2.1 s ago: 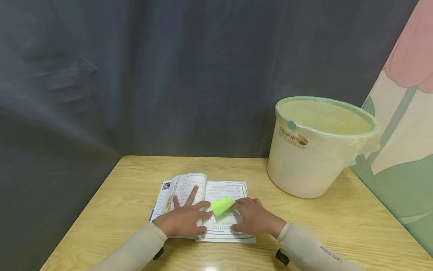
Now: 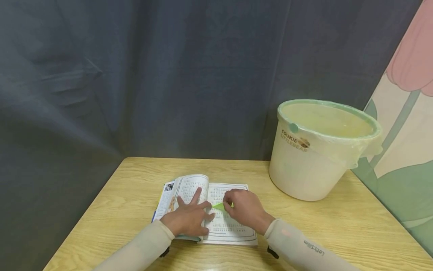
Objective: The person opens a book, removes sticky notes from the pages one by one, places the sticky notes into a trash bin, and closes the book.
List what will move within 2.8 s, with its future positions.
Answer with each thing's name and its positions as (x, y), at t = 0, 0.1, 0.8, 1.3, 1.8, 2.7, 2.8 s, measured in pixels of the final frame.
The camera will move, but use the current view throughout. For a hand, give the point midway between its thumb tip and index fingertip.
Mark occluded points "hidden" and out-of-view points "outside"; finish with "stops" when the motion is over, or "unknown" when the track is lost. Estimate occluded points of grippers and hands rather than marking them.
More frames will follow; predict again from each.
green square sticky note: (220, 206) (220, 207) (229, 205) (234, 201) (238, 198) (251, 164) (254, 157)
right hand: (230, 204) (231, 204) (239, 202) (246, 198) (250, 194) (269, 163) (272, 157)

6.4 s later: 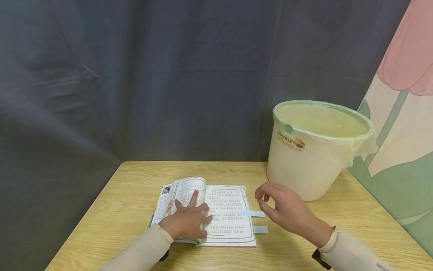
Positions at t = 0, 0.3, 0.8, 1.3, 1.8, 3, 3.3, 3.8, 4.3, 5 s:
light blue sticky strip: (253, 213) (253, 213) (253, 213) (251, 213) (252, 213) (248, 228) (248, 236) (249, 237) (249, 233) (249, 229)
right hand: (264, 200) (261, 212) (262, 208) (261, 212) (262, 215) (252, 232) (254, 239) (255, 241) (254, 237) (254, 232)

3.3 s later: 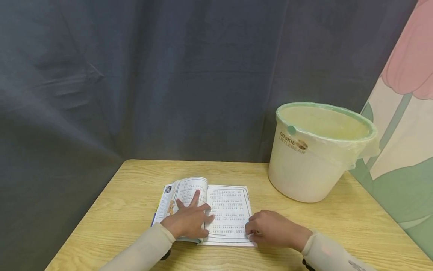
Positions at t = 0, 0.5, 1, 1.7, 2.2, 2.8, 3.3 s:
light blue sticky strip: (250, 236) (251, 237) (252, 233) (252, 229) (263, 212) (279, 172) (295, 124)
right hand: (255, 239) (257, 241) (256, 237) (256, 232) (265, 211) (282, 173) (309, 122)

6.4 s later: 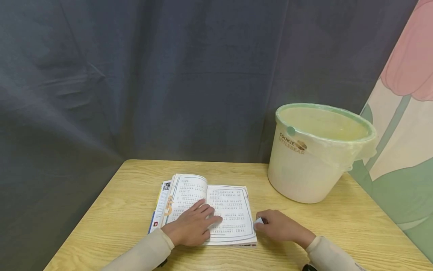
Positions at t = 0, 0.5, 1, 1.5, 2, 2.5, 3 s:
light blue sticky strip: (258, 222) (250, 222) (252, 222) (255, 214) (255, 215) (251, 213) hidden
left hand: (221, 223) (221, 223) (226, 233) (225, 229) (223, 218) (228, 223) (221, 200)
right hand: (262, 227) (257, 222) (259, 223) (262, 216) (261, 217) (249, 218) (244, 200)

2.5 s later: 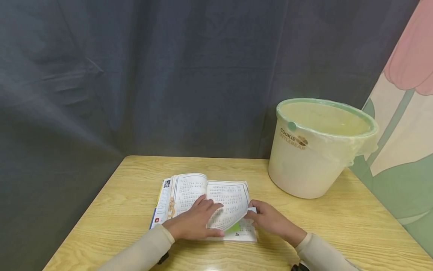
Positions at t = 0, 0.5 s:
left hand: (229, 219) (221, 197)
right hand: (250, 214) (244, 197)

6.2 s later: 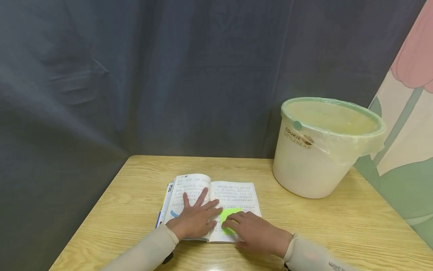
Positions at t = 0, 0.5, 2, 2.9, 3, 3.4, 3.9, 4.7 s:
green square sticky note: (231, 218) (227, 225) (228, 214) (239, 213) (241, 211) (250, 210) (265, 200) (282, 135)
right hand: (233, 236) (226, 227) (240, 213) (256, 211) (259, 211) (271, 209) (283, 200) (303, 137)

